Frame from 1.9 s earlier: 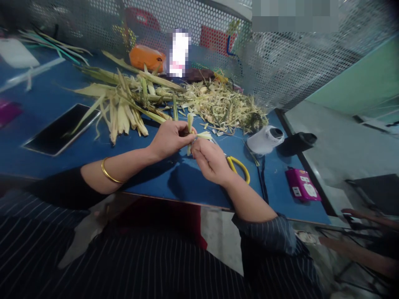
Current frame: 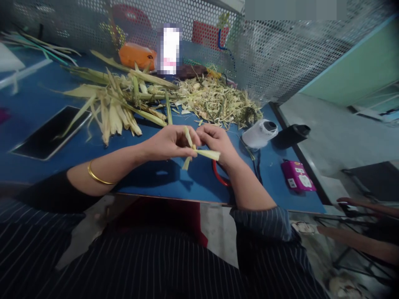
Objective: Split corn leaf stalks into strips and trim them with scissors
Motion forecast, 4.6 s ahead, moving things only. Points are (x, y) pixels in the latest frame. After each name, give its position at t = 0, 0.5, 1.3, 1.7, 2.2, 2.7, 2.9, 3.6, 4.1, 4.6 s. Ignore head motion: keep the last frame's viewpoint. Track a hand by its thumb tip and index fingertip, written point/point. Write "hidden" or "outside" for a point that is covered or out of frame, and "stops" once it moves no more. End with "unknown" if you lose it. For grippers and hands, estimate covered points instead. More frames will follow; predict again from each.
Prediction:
folded corn leaf strip piece: (194, 150) (180, 129) (180, 121) (190, 151) (182, 123) (182, 134) (183, 136) (181, 124) (182, 135) (192, 144)
left hand: (199, 156)/(198, 150) (185, 133)/(185, 131) (185, 126)/(183, 124) (189, 156)/(189, 156) (190, 126)/(187, 124) (189, 136)/(188, 135) (187, 142)/(185, 141) (187, 128)/(184, 125) (187, 139)/(187, 139) (198, 151)/(198, 145)
right hand: (196, 133)/(198, 141) (195, 139)/(192, 144) (193, 139)/(194, 149) (196, 135)/(197, 144) (192, 137)/(194, 147) (188, 145)/(189, 155) (195, 137)/(194, 147) (194, 135)/(195, 146) (190, 144)/(190, 153) (195, 137)/(195, 143)

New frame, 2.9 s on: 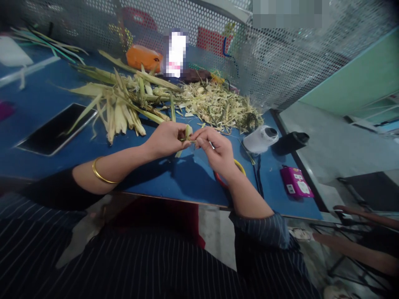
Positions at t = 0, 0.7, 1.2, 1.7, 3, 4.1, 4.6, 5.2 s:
folded corn leaf strip piece: (188, 138) (186, 126) (186, 137) (196, 146) (191, 148) (190, 138) (190, 142) (196, 141)
left hand: (191, 144)/(189, 143) (192, 130)/(189, 127) (191, 141)/(191, 141) (203, 153)/(202, 148) (193, 155)/(192, 153) (194, 139)/(193, 136) (191, 150)/(191, 140) (199, 143)/(198, 140)
right hand: (201, 139)/(198, 149) (198, 137)/(199, 148) (195, 146)/(195, 155) (199, 139)/(199, 145) (198, 141)/(196, 145) (200, 138)/(197, 144) (195, 141)/(194, 145) (197, 144)/(197, 146)

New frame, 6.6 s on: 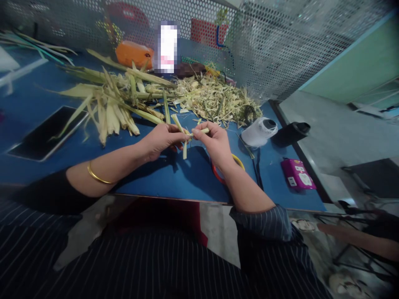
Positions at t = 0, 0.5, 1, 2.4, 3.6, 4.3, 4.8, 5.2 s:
folded corn leaf strip piece: (188, 135) (184, 132) (178, 125) (177, 122) (179, 125) (178, 125) (180, 130) (180, 132)
red and yellow scissors: (220, 167) (220, 167) (216, 154) (200, 153) (199, 156) (210, 130) (207, 144) (206, 145)
left hand: (193, 137)/(190, 139) (189, 132)/(184, 135) (183, 125)/(179, 128) (183, 122)/(178, 126) (184, 124)/(179, 130) (182, 118)/(184, 126) (183, 129)/(183, 134) (183, 130)/(181, 136)
right hand: (193, 130)/(196, 134) (200, 132)/(203, 129) (222, 164)/(225, 147) (194, 167)/(200, 149) (192, 160)/(194, 153) (206, 147)/(207, 127) (201, 155)/(201, 139) (202, 156)/(200, 141)

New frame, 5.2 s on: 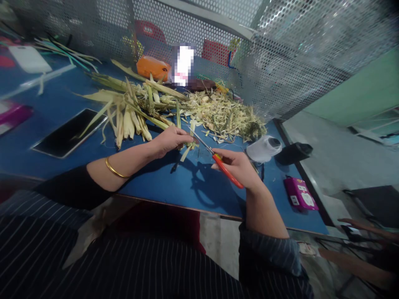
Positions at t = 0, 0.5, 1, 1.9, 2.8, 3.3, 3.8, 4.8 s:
folded corn leaf strip piece: (191, 142) (193, 135) (183, 123) (187, 124) (188, 129) (196, 133) (192, 135) (192, 138)
red and yellow scissors: (217, 158) (223, 146) (216, 158) (217, 154) (210, 158) (208, 161) (209, 159) (217, 156)
left hand: (195, 140)/(192, 146) (196, 131)/(192, 138) (185, 117)/(182, 113) (190, 125)/(185, 120) (191, 128)/(189, 125) (197, 135)/(195, 133) (194, 131)/(192, 131) (194, 137)/(195, 140)
right hand: (210, 167)/(209, 152) (216, 156)/(215, 144) (210, 171)/(210, 153) (209, 162)/(210, 149) (212, 155)/(213, 150) (199, 131)/(201, 135) (222, 171)/(214, 154) (212, 166)/(215, 149)

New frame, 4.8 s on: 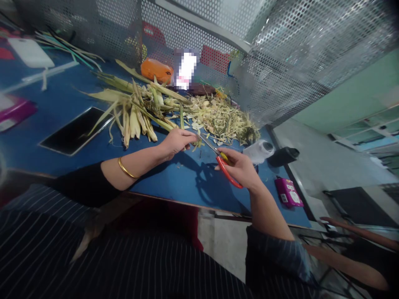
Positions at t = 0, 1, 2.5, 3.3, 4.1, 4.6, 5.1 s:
folded corn leaf strip piece: (196, 140) (200, 136) (211, 134) (200, 136) (197, 137) (201, 136) (204, 142)
right hand: (215, 166)/(217, 150) (218, 158)/(223, 147) (210, 131)/(215, 138) (205, 136)/(208, 140) (197, 141)/(201, 145) (200, 139)/(204, 139) (206, 136)/(210, 141)

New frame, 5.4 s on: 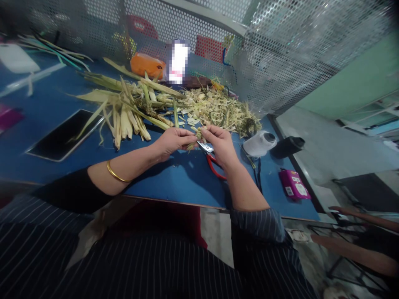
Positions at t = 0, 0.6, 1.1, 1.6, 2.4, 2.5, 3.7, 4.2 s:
long green corn leaf strip: (176, 115) (176, 115) (176, 115) (176, 115) (177, 126) (177, 126) (187, 112) (203, 124)
left hand: (201, 138)/(199, 141) (199, 134)/(198, 140) (200, 141)/(197, 137) (201, 136)/(198, 141) (176, 112)/(176, 117) (175, 110)/(174, 118) (193, 127)/(188, 132) (200, 143)/(197, 144)
right hand: (201, 129)/(202, 137) (200, 132)/(199, 130) (199, 133)/(202, 137) (198, 136)/(199, 134) (224, 116)/(217, 121) (213, 122)/(209, 125) (190, 138)/(193, 148) (194, 133)/(195, 136)

